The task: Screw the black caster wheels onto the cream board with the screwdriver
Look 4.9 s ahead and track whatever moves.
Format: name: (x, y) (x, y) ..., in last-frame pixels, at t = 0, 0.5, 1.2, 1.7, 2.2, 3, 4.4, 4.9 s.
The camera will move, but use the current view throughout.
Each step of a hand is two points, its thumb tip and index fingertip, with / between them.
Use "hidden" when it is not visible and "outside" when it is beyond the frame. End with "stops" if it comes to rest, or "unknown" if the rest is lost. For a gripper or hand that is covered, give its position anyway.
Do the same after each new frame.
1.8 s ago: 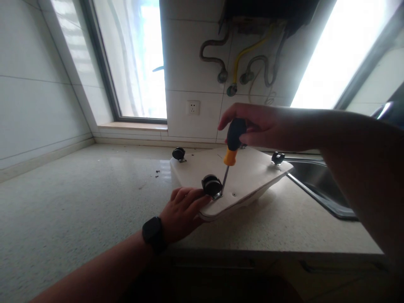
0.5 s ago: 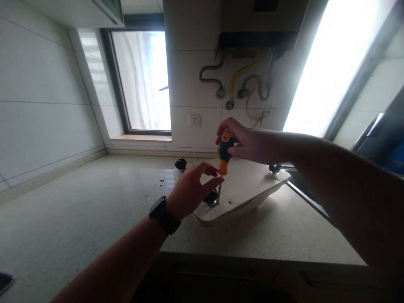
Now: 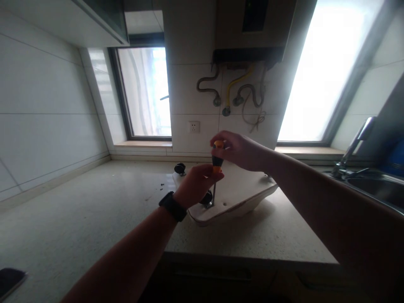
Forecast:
yellow and black screwdriver: (217, 167) (217, 166) (217, 168) (216, 168) (216, 167) (216, 169) (225, 176) (213, 189)
left hand: (225, 174)/(222, 177) (225, 174)/(219, 171) (227, 175)/(224, 177) (224, 174)/(227, 172) (225, 174)/(223, 177) (220, 175)/(225, 172) (205, 196)/(210, 188) (197, 186)/(202, 182)
right hand: (210, 153)/(213, 146) (207, 151)/(220, 144) (211, 149)/(205, 141) (208, 153)/(212, 142) (210, 150)/(206, 142) (215, 156)/(209, 146) (215, 182)/(215, 180) (201, 204)/(204, 191)

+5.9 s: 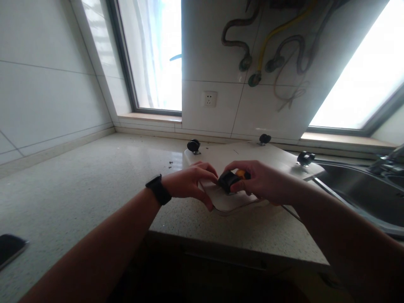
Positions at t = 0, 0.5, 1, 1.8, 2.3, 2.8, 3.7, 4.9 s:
yellow and black screwdriver: (244, 175) (244, 174) (244, 174) (246, 173) (251, 176) (259, 175) (256, 177) (255, 175)
black caster wheel: (229, 181) (228, 181) (229, 182) (230, 179) (233, 177) (242, 181) stops
left hand: (213, 212)/(224, 190) (211, 213)/(221, 191) (211, 213)/(221, 189) (214, 212)/(225, 167) (219, 214)/(217, 177) (221, 216)/(219, 183) (217, 224)/(222, 188) (221, 222)/(223, 188)
right hand: (228, 188)/(223, 179) (231, 190)/(223, 179) (233, 191)/(223, 179) (224, 178)/(229, 170) (234, 186)/(223, 173) (239, 189)/(247, 178) (239, 192)/(231, 182) (240, 190)/(231, 180)

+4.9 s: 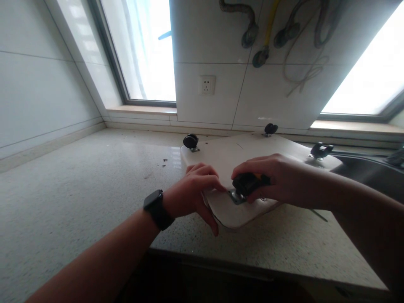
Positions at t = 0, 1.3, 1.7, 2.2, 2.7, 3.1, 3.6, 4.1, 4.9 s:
yellow and black screwdriver: (264, 179) (265, 176) (276, 176) (297, 153) (318, 131) (306, 154) (297, 148) (288, 152) (288, 155)
black caster wheel: (244, 185) (245, 184) (251, 183) stops
small dark screw: (164, 165) (164, 165) (164, 165) (164, 165) (164, 165) (164, 164) (176, 153) (216, 164) (228, 173)
left hand: (221, 241)/(223, 195) (223, 240)/(224, 192) (232, 243)/(233, 192) (182, 149)/(192, 157) (163, 164)/(162, 163) (165, 166)/(166, 167) (177, 148)/(177, 148) (217, 165)/(215, 161) (223, 178)/(225, 158)
right hand: (245, 199)/(233, 185) (250, 201)/(230, 180) (259, 196)/(239, 167) unknown

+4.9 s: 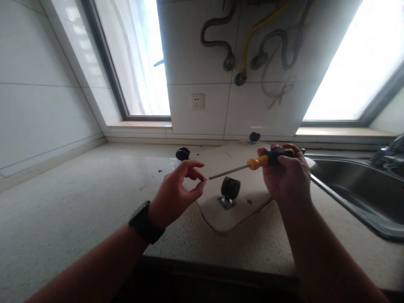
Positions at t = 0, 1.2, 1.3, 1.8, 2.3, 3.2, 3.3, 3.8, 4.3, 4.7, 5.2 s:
yellow and black screwdriver: (258, 162) (253, 164) (254, 165) (251, 165) (246, 165) (244, 168) (243, 169) (251, 162) (251, 162) (255, 162) (280, 163)
small dark screw: (205, 180) (199, 183) (200, 183) (197, 182) (192, 180) (191, 179) (191, 180) (197, 176) (193, 177) (202, 183) (227, 208)
left hand: (203, 184)/(203, 168) (202, 185)/(203, 163) (202, 186)/(204, 163) (199, 184)/(205, 163) (194, 182)/(201, 163) (192, 181)/(201, 163) (192, 181)/(201, 163) (199, 181)/(198, 166) (198, 180)/(198, 181) (202, 187)/(202, 180) (220, 253)/(219, 206)
right hand: (277, 157)/(287, 147) (272, 158)/(283, 148) (271, 158)/(284, 148) (268, 159)/(283, 149) (264, 160)/(280, 149) (263, 169)/(279, 145) (264, 168)/(279, 145) (275, 156)/(283, 142) (277, 154)/(283, 141) (279, 152)/(287, 140) (301, 138)/(324, 109)

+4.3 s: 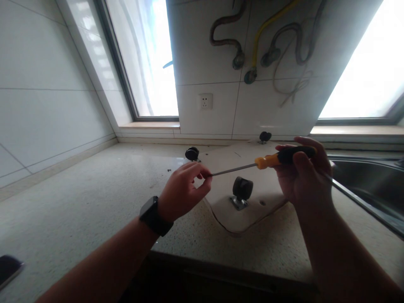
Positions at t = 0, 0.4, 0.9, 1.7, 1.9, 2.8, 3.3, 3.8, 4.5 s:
yellow and black screwdriver: (266, 162) (270, 162) (301, 163) (275, 161) (272, 162) (254, 157) (254, 156) (245, 156) (263, 161)
small dark screw: (210, 175) (213, 182) (242, 208) (239, 211) (236, 212) (232, 216) hidden hidden hidden
left hand: (209, 179)/(209, 181) (214, 187)/(214, 179) (235, 254)/(232, 206) (237, 248)/(233, 207) (236, 247)/(234, 207) (228, 198)/(231, 196) (252, 191)/(245, 185) (254, 186)/(250, 185) (260, 189)/(259, 186)
right hand: (294, 154)/(301, 140) (297, 152)/(306, 138) (326, 136)/(354, 105) (281, 139)/(296, 103) (276, 140)/(290, 104) (262, 127)/(240, 112) (235, 124)/(262, 117) (259, 127)/(231, 93) (269, 131)/(247, 98)

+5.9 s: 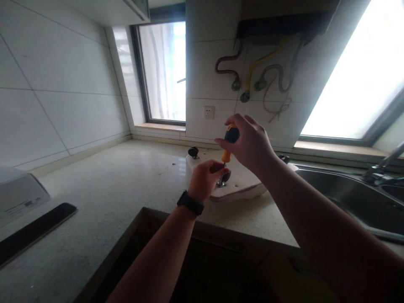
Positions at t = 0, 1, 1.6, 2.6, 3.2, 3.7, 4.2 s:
right hand: (218, 139)/(224, 125) (226, 139)/(222, 122) (229, 137)/(221, 123) (221, 139)/(235, 129) (222, 139)/(233, 131) (225, 136)/(224, 127) (225, 138)/(217, 124)

